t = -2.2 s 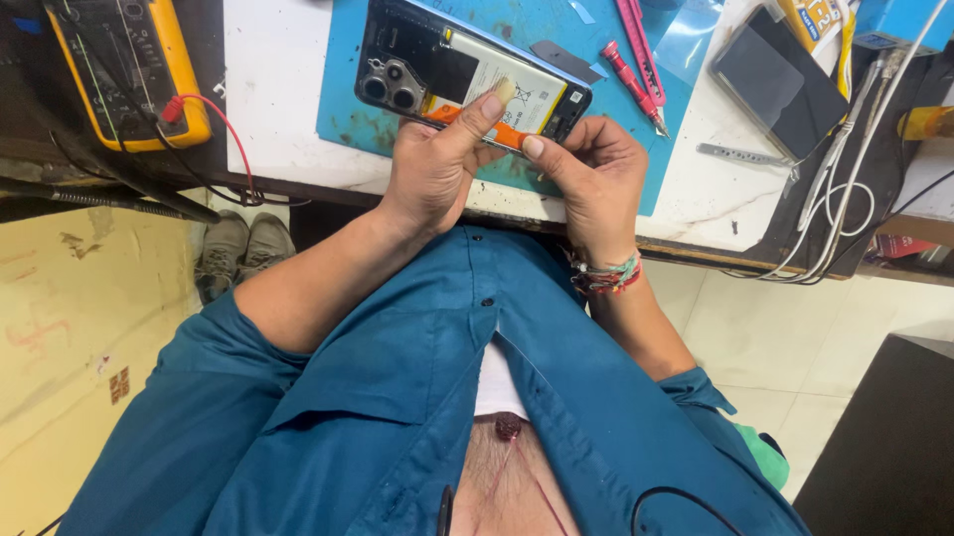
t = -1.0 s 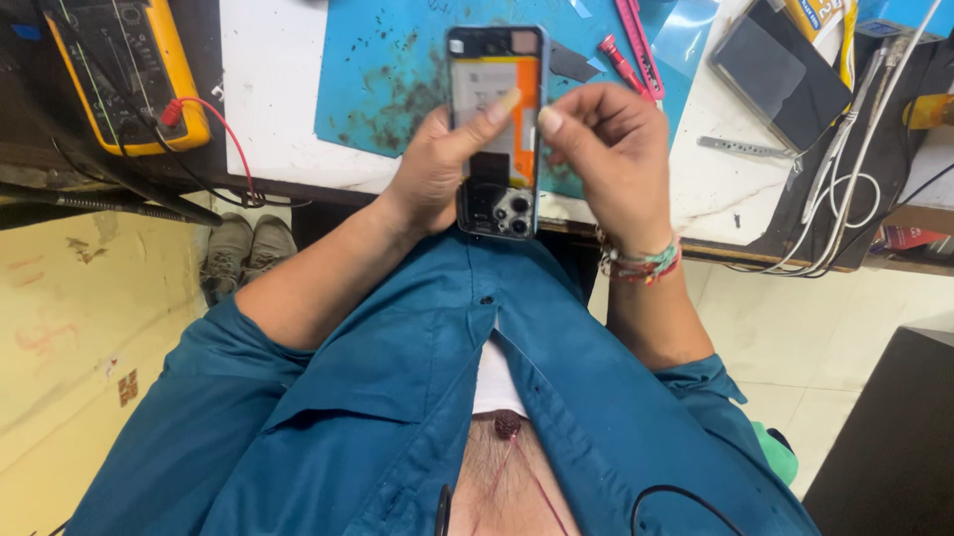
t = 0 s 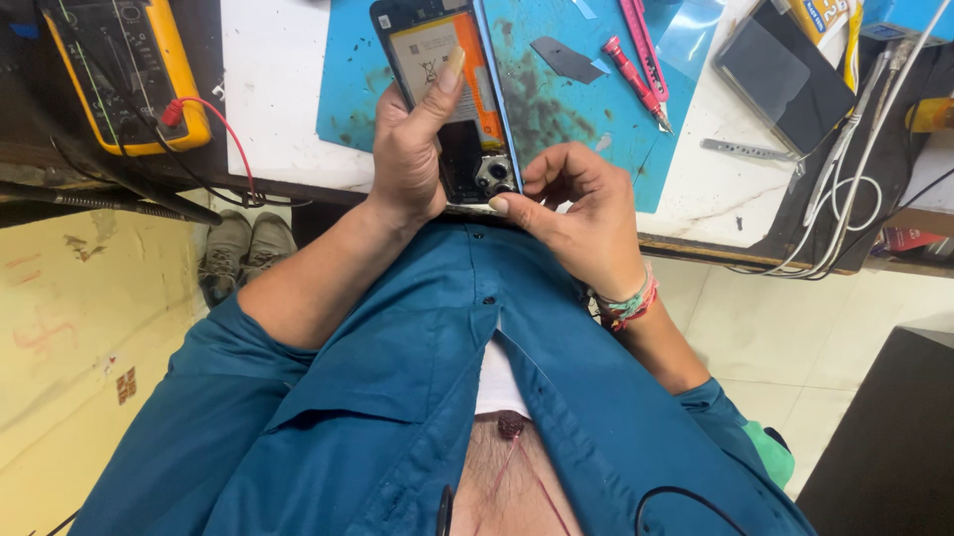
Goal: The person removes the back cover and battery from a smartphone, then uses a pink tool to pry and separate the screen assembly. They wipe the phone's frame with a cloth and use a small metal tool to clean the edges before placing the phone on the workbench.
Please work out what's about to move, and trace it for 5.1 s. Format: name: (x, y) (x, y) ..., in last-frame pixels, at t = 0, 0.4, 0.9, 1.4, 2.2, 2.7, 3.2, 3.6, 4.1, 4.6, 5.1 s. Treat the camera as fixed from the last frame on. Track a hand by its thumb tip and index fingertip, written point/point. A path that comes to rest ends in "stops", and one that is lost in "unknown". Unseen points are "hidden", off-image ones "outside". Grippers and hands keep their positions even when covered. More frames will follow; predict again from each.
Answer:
smartphone body: (447, 98) (448, 91) (441, 87) (432, 75) (425, 76) (432, 76) (502, 131) (505, 138) stops
silver camera cover plate: (495, 174) (500, 146) (501, 138) (496, 117) (506, 120) (517, 107) (568, 100) (556, 103) (609, 67) (667, 28) (667, 28)
blue phone back frame: (450, 98) (448, 91) (441, 87) (432, 75) (425, 76) (432, 76) (502, 131) (505, 138) stops
white battery with orange tab: (441, 74) (434, 61) (425, 57) (413, 50) (409, 56) (423, 61) (489, 134) (496, 141) stops
left hand: (446, 71)/(475, 54) (420, 59)/(470, 33) (349, 72)/(460, 14) (334, 59)/(436, 1) (363, 102)/(440, 28) (380, 144)/(443, 42) (445, 112)/(497, 117) (465, 131)/(502, 131) (474, 139)/(508, 140) (465, 126)/(502, 126) (476, 136)/(507, 140)
right hand: (500, 202)/(527, 181) (523, 162)/(542, 139) (554, 139)/(545, 137) (565, 141)/(547, 132) (498, 169)/(504, 158) (541, 133)/(508, 127) (590, 108)/(619, 64) (558, 123)/(562, 85) (571, 120)/(569, 81) (613, 71)/(616, 69) (564, 126)/(569, 113)

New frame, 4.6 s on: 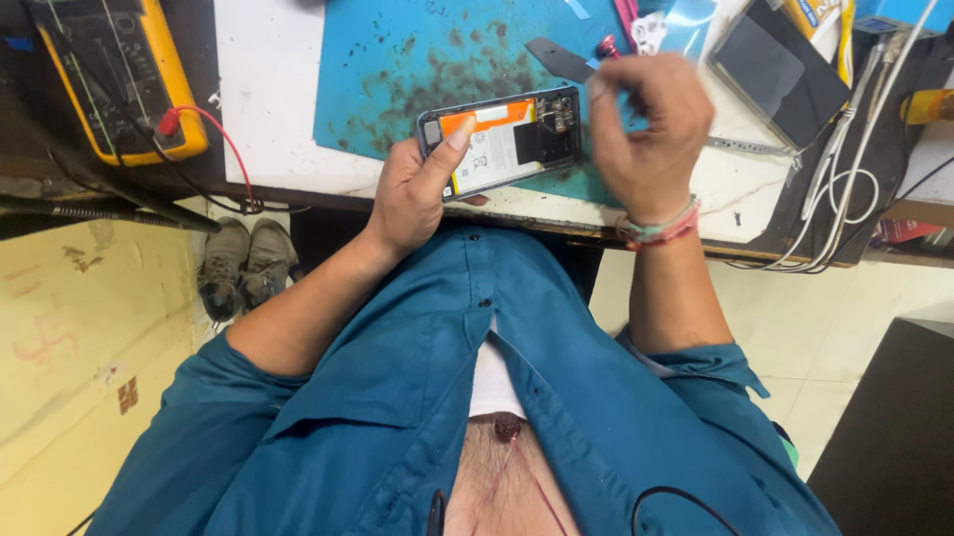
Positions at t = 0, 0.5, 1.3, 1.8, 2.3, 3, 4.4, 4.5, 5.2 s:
smartphone body: (499, 141) (506, 144) (508, 143) (507, 142) (570, 132) (505, 182) (501, 216) (499, 215) (490, 196)
blue phone back frame: (499, 141) (506, 144) (508, 143) (507, 142) (596, 150) (506, 182) (510, 216) (510, 215) (514, 201)
white battery with orange tab: (489, 144) (496, 147) (498, 146) (496, 147) hidden hidden (492, 245) (491, 245) (485, 221)
left hand: (458, 130)/(495, 129) (469, 140)/(501, 143) (471, 139)/(501, 138) (469, 140)/(499, 139) (526, 237)/(533, 149) (503, 166)/(491, 61) (504, 177)/(535, 148) (502, 174)/(534, 143) (485, 143)/(527, 130)
right hand: (605, 72)/(608, 70) (558, 128)/(562, 115) (560, 132)/(569, 116) (564, 129)/(581, 120) (544, 141)/(532, 105) (493, 225)/(508, 134) (498, 49)/(533, 87) (505, 50)/(533, 91) (573, 25)/(554, 93)

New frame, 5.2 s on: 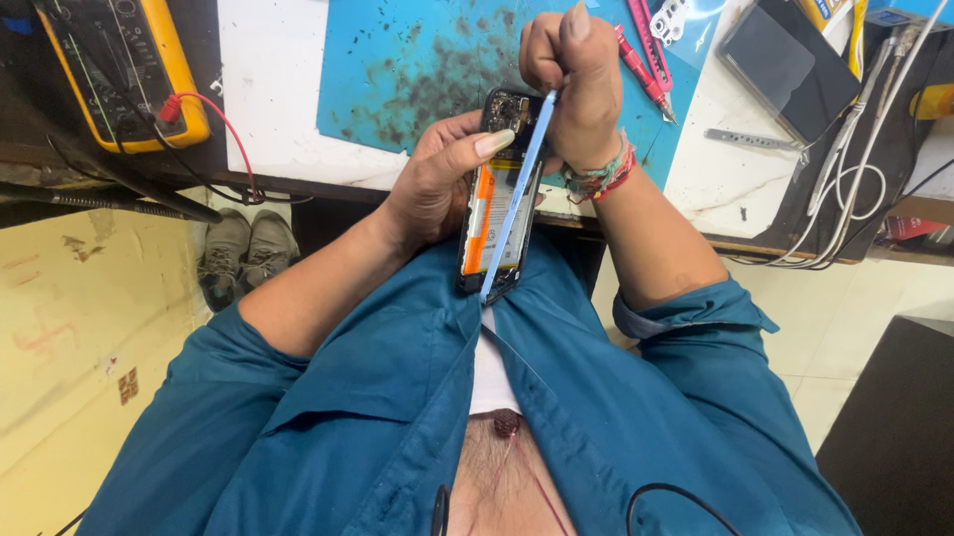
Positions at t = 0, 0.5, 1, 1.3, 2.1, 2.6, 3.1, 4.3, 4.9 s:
smartphone body: (495, 191) (498, 172) (473, 157) (479, 176) (478, 185) (449, 141) (453, 134) (401, 137) (423, 126)
blue phone back frame: (519, 197) (499, 171) (480, 158) (484, 178) (478, 187) (444, 140) (449, 135) (377, 140) (472, 84)
white battery with orange tab: (489, 216) (500, 206) (479, 191) (485, 209) (483, 218) (463, 169) (467, 166) (421, 161) (437, 149)
left hand: (491, 137)/(533, 124) (469, 101)/(518, 69) (406, 94)/(477, 47) (416, 118)/(486, 80) (414, 132)/(485, 87) (403, 119)/(428, 58) (372, 87)/(417, 61) (300, 96)/(416, 63) (342, 75)/(425, 53)
right hand: (584, 16)/(561, 86) (541, 27)/(541, 45) (511, 210)/(523, 203) (516, 198)/(526, 196) (524, 179)/(517, 166) (454, 234)/(489, 137) (457, 217)/(504, 128) outside (546, 108)/(559, 90)

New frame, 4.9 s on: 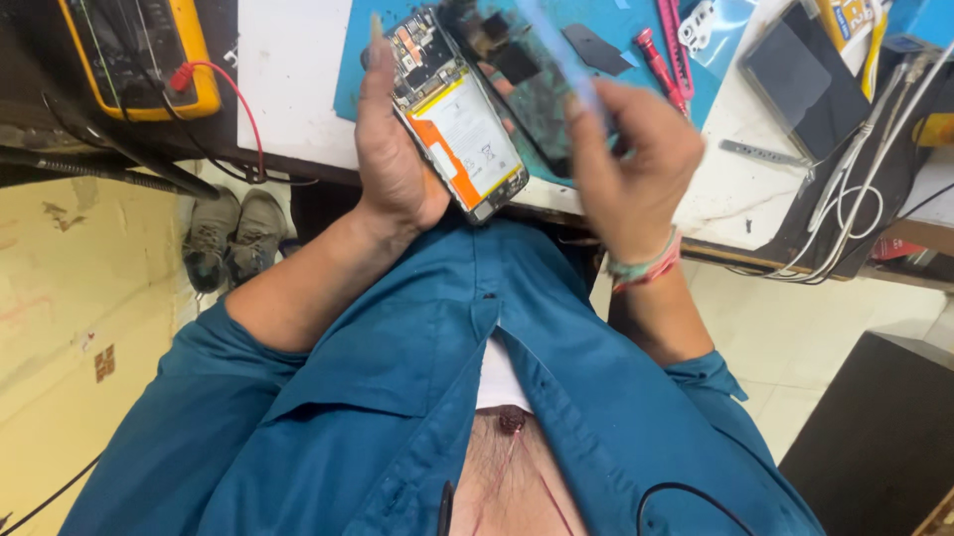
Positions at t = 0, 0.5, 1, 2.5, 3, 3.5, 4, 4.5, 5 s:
smartphone body: (452, 116) (483, 150) (508, 154) (440, 110) (446, 111) (449, 102) (463, 102) (475, 107) (483, 113)
blue phone back frame: (534, 74) (637, 34) stops
white battery with orange tab: (464, 141) (493, 179) (514, 187) (471, 134) (478, 139) (481, 124) (493, 123) (499, 127) (508, 137)
left hand: (375, 57)/(459, 42) (393, 81)/(522, 88) (440, 97)/(538, 110) (323, 111)/(458, 44) (332, 118)/(472, 48) (360, 106)/(463, 39) (378, 108)/(473, 39) (391, 115)/(493, 48) (418, 127)/(510, 65)
right hand: (577, 108)/(592, 90) (577, 83)/(582, 70) (533, 147)/(545, 136) (539, 196)/(529, 169) (568, 173)/(537, 168) (486, 196)/(496, 175) (487, 188)/(499, 173) (485, 194)/(505, 161) (494, 193)/(510, 169)

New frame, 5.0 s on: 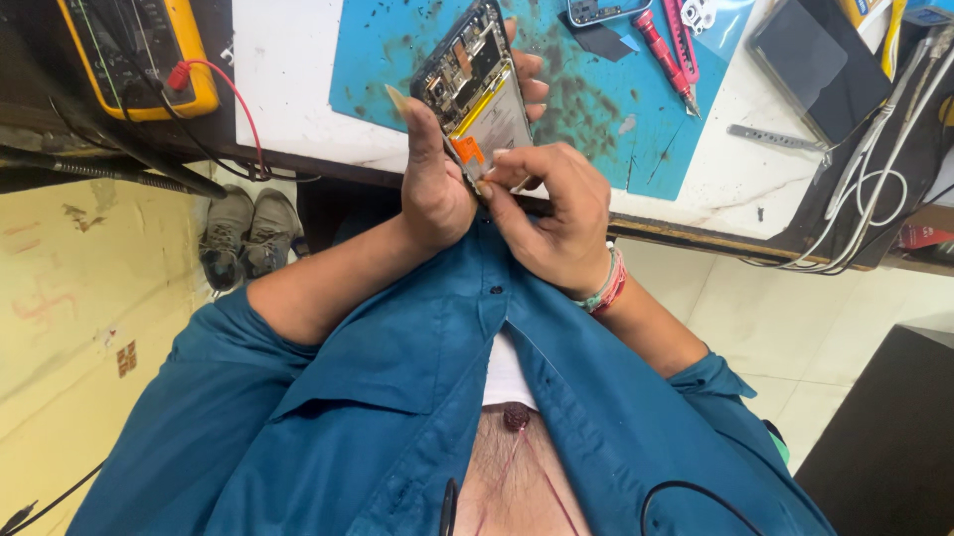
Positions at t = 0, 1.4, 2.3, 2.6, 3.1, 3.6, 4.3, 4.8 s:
smartphone body: (471, 101) (469, 114) (480, 135) (487, 147) (502, 151) (511, 151) (517, 155) (515, 160)
white battery with orange tab: (490, 125) (488, 140) (704, 76) (783, 29) (795, 36) stops
left hand: (403, 119)/(498, 49) (388, 134)/(492, 46) (401, 79)/(531, 78) (404, 77)/(540, 88) (436, 90)/(541, 89) (466, 118)/(539, 107) (492, 150)/(495, 88) (484, 153)/(506, 102)
right hand: (487, 184)/(502, 159) (475, 209)/(503, 185) (708, 138)/(689, 175) (770, 69)/(724, 54) (511, 141)/(527, 126) (519, 139)/(533, 133) (523, 137)/(553, 140) (525, 142)/(558, 145)

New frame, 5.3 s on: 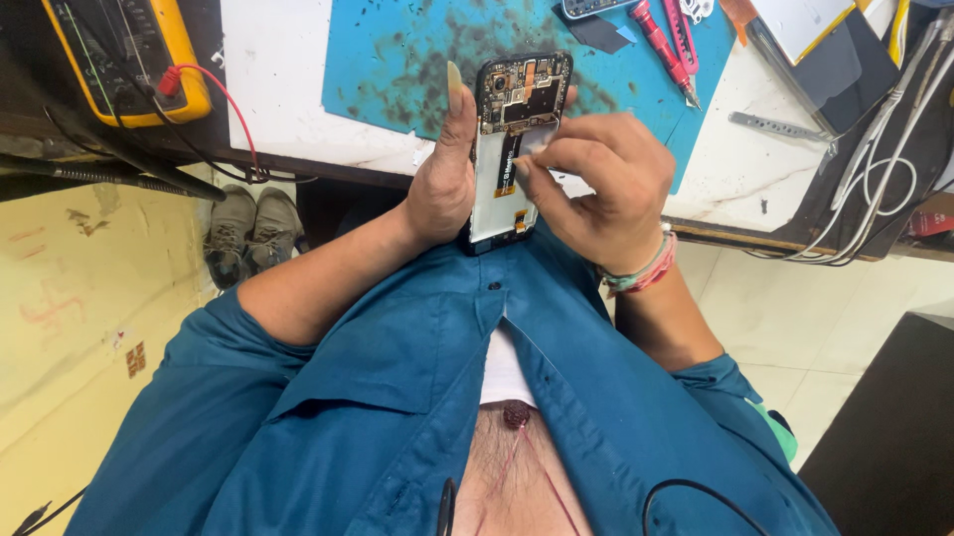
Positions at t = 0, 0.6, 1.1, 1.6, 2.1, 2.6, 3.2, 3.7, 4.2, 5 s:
smartphone body: (516, 152) (473, 119) (500, 111) (493, 150) (482, 143) (489, 149) (494, 153) (496, 160) (496, 155) (512, 168)
pink utility knife: (681, 33) (681, 33) (681, 33) (681, 33) (671, 34) (777, 103) (698, 105) (657, 121) (686, 127) (744, 157)
red precision screwdriver: (665, 51) (665, 51) (665, 51) (665, 51) (665, 51) (678, 26) (628, 34) (655, 36) (688, 35) (683, 37)
left hand: (456, 100)/(545, 99) (383, 43)/(523, 47) (443, 86)/(523, 49) (454, 83)/(552, 81) (396, 53)/(540, 78) (405, 61)/(545, 93) (416, 70)/(550, 100) (424, 77)/(553, 104) (421, 66)/(555, 99) (434, 82)/(575, 125)
right hand: (521, 159)/(544, 154) (501, 244)/(499, 232) (466, 202)/(514, 95) (547, 162)/(509, 129) (665, 69)/(686, 45) (732, 63)/(742, 51) (669, 79)/(683, 79) (654, 101)/(646, 90) (661, 107)/(638, 84) (682, 120)/(671, 83)

